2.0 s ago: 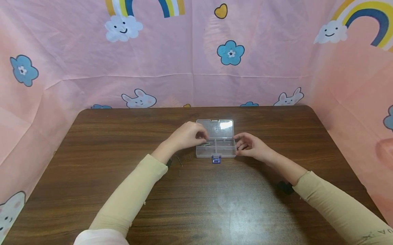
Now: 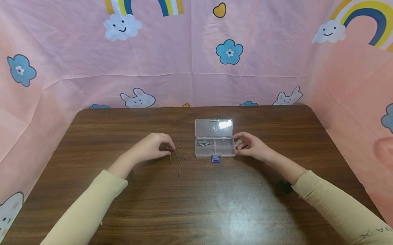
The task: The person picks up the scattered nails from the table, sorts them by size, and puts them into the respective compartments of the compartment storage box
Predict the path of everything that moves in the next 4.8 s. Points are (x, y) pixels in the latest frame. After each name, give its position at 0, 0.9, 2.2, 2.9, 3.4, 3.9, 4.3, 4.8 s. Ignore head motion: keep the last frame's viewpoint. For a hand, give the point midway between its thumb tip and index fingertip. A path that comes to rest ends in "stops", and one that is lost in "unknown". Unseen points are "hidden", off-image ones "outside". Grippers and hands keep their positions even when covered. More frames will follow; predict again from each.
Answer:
long metal nail: (170, 158) (170, 157) (174, 150) (190, 140) (201, 139) (206, 142) hidden hidden
left hand: (166, 152) (165, 154) (166, 148) (180, 139) (190, 138) (195, 139) (196, 140) (191, 139)

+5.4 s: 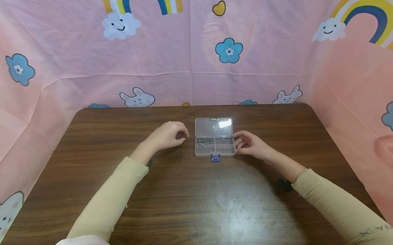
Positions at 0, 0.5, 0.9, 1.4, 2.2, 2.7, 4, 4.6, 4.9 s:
long metal nail: (177, 148) (177, 148) (177, 148) (178, 145) (181, 145) (181, 141) (196, 135) (204, 137) (206, 139)
left hand: (179, 138) (175, 140) (175, 142) (174, 142) (172, 142) (169, 139) (183, 133) (191, 136) (194, 136)

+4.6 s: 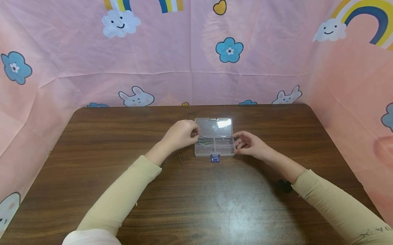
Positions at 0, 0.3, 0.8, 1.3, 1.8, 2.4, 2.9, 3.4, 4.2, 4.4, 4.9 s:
long metal nail: (181, 160) (181, 160) (181, 160) (181, 160) (181, 160) (181, 160) (181, 160) (184, 161) (182, 156) (183, 151) (187, 145)
left hand: (191, 135) (194, 136) (196, 138) (190, 137) (183, 144) (177, 151) (175, 156) (174, 156) (174, 148) (176, 145) (182, 137)

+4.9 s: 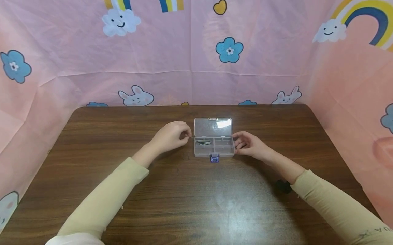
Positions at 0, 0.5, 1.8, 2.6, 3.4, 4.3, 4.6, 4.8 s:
long metal nail: (187, 145) (199, 139) (204, 142) hidden hidden hidden hidden hidden
left hand: (182, 137) (190, 136) (192, 138) (182, 151) (176, 163) (173, 170) stops

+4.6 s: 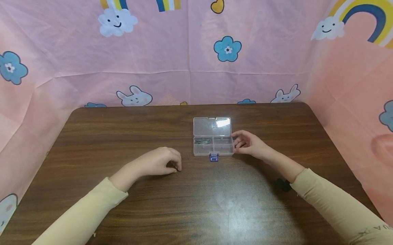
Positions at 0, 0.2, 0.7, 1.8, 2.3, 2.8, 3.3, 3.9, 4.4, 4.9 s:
short metal nail: (177, 172) (177, 171) (178, 170) (185, 148) (195, 146) (199, 147) (202, 149) hidden hidden hidden
left hand: (172, 171) (171, 170) (170, 169) (177, 145) (187, 143) (191, 146) (195, 147) (190, 145) (182, 148) (179, 152)

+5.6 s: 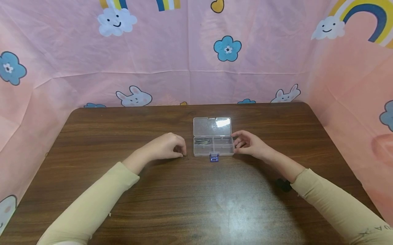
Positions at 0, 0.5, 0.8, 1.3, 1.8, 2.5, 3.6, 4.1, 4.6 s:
short metal nail: (184, 156) (184, 155) (185, 154) (186, 149) (196, 145) (202, 149) hidden hidden hidden
left hand: (178, 155) (176, 155) (176, 154) (179, 148) (187, 145) (195, 148) (185, 147) (183, 152) (182, 154)

